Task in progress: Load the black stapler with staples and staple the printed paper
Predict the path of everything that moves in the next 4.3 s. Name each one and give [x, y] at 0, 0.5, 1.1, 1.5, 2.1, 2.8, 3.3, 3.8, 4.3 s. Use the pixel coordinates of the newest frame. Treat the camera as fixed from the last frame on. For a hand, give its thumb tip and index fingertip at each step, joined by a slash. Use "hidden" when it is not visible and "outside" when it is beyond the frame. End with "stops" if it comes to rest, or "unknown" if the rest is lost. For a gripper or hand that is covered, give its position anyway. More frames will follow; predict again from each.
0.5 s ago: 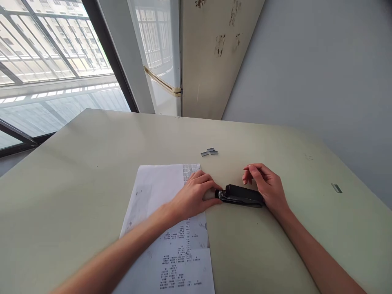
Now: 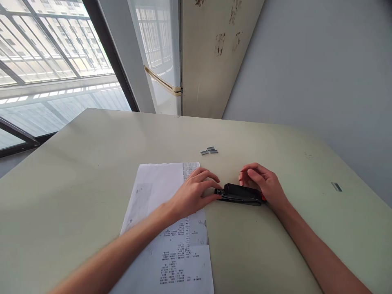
black stapler with orange button: [240, 195] [239, 196] [240, 194] [240, 194] [239, 194] [239, 194] [242, 201] [241, 204] [236, 209]
silver staple strip: [205, 153] [205, 153] [209, 151] [206, 162] [211, 186] [211, 191] hidden hidden hidden
left hand: [222, 199]/[223, 193] [208, 198]/[207, 193] [208, 155]/[206, 154] [208, 164]/[206, 163] [211, 188]/[211, 185] [208, 198]/[208, 191] [228, 220]/[219, 211] [229, 213]/[213, 208] [197, 181]/[194, 179]
right hand: [246, 170]/[241, 175] [241, 177]/[235, 180] [241, 175]/[234, 179] [241, 176]/[233, 179] [240, 177]/[233, 180] [241, 175]/[235, 179] [253, 166]/[240, 176] [251, 167]/[238, 178] [236, 183]/[231, 188]

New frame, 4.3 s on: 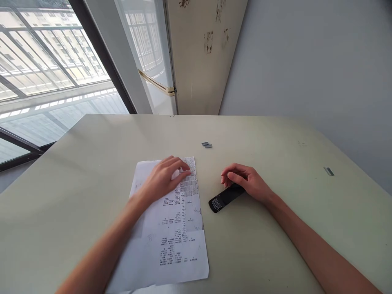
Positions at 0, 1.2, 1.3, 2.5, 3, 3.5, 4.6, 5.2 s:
printed white paper: [163, 215] [163, 213] [162, 214] [162, 214] [161, 216] [161, 216] [174, 220] [184, 215]
left hand: [191, 174]/[189, 173] [141, 172]/[139, 165] [139, 174]/[138, 167] [143, 178]/[140, 167] [142, 176]/[140, 165] [143, 176]/[141, 165] [190, 167]/[183, 162] [204, 160]/[196, 164]
right hand: [226, 173]/[223, 178] [238, 186]/[232, 195] [238, 187]/[232, 194] [239, 179]/[233, 191] [238, 177]/[232, 191] [238, 178]/[232, 191] [225, 182]/[218, 185] [226, 182]/[218, 185]

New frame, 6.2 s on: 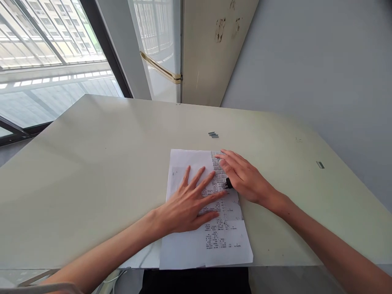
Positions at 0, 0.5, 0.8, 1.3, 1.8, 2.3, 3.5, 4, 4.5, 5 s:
black stapler with orange button: [232, 183] [228, 184] [227, 185] [244, 183] [246, 180] [245, 183] [214, 154] [214, 163] [209, 165] [206, 166]
printed white paper: [203, 205] [206, 208] [207, 208] [208, 209] [207, 208] [191, 216] [280, 169] [293, 169] [289, 171] [289, 171]
left hand: [217, 214]/[227, 193] [219, 216]/[230, 196] [220, 216]/[229, 195] [219, 216]/[231, 194] [217, 214]/[230, 192] [218, 196]/[223, 178] [218, 156]/[211, 151] [219, 168]/[215, 156] [163, 130]/[174, 139] [172, 136]/[177, 146]
right hand: [222, 162]/[214, 158] [219, 164]/[213, 160] [218, 165]/[213, 160] [215, 168]/[211, 161] [213, 167]/[207, 155] [230, 239]/[215, 228] [296, 187]/[285, 170] [274, 164]/[264, 155] [222, 135]/[212, 141] [221, 141]/[215, 143]

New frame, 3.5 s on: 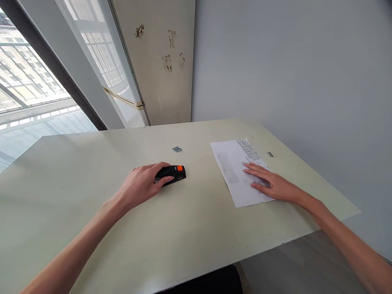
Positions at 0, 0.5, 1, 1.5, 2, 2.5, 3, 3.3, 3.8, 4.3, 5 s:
black stapler with orange button: [170, 174] [173, 181] [168, 185] [169, 186] [165, 186] [163, 193] [161, 182] [155, 161] [144, 152] stops
silver staple strip: hidden hidden hidden hidden [140, 194] [129, 189] [119, 183] [125, 185] [135, 187] [211, 165] [277, 165]
left hand: [172, 175]/[170, 171] [177, 185]/[175, 175] [117, 165]/[134, 168] [129, 166]/[138, 174] [125, 165]/[136, 175] [130, 172]/[136, 171] [114, 171]/[117, 174] [112, 170]/[113, 176] [126, 173]/[139, 172] [144, 176]/[156, 180] [150, 175]/[145, 189]
right hand: [251, 184]/[242, 171] [223, 170]/[217, 163] [173, 155]/[169, 161] [178, 159]/[176, 162] [163, 184]/[164, 180] [155, 182]/[157, 192] [157, 181]/[159, 174] [152, 164]/[152, 157] [129, 189]/[130, 182] [209, 168]/[210, 168] [221, 192]/[217, 193]

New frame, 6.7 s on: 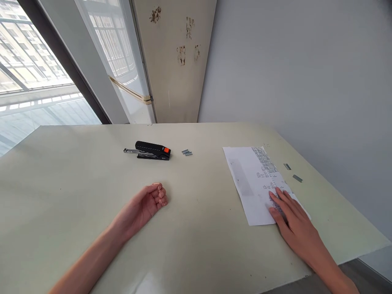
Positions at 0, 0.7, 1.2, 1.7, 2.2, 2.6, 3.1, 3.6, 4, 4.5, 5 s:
black stapler with orange button: [153, 151] [153, 151] [153, 153] [188, 163] [232, 195] [230, 195] [230, 197] [231, 199] [229, 202] stops
printed white paper: [258, 183] [175, 231] [159, 245] [151, 234] stops
left hand: [161, 187]/[158, 191] [176, 218]/[182, 200] [168, 213]/[176, 199] [161, 210]/[170, 198] [173, 187]/[174, 182] [199, 203]/[196, 199] [200, 207]/[197, 205] [222, 205]/[212, 200] [214, 209]/[209, 200] [176, 207]/[175, 211] [177, 217]/[175, 220]
right hand: [272, 212]/[269, 194] [191, 275]/[188, 244] [165, 161]/[163, 149] [189, 167]/[188, 160] [237, 197]/[234, 191] [249, 181]/[238, 181] [242, 175]/[230, 184] [242, 175]/[229, 182] [243, 176]/[232, 182] [245, 176]/[237, 180] [247, 182]/[240, 183]

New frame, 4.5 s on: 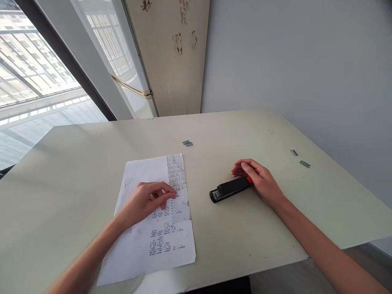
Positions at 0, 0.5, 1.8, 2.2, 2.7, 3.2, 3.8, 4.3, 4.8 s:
silver staple strip: [189, 145] [189, 145] [189, 145] [190, 156] [191, 174] [188, 179] [183, 185] [186, 185] [195, 193]
left hand: [174, 192]/[174, 197] [175, 202]/[174, 205] [189, 154]/[188, 150] [193, 153]/[194, 155] [193, 165]/[194, 171] [185, 183]/[190, 181] [185, 179]/[195, 175] [188, 187]/[195, 179] [197, 197]/[200, 190]
right hand: [242, 161]/[235, 166] [244, 168]/[238, 169] [230, 191]/[230, 187] stops

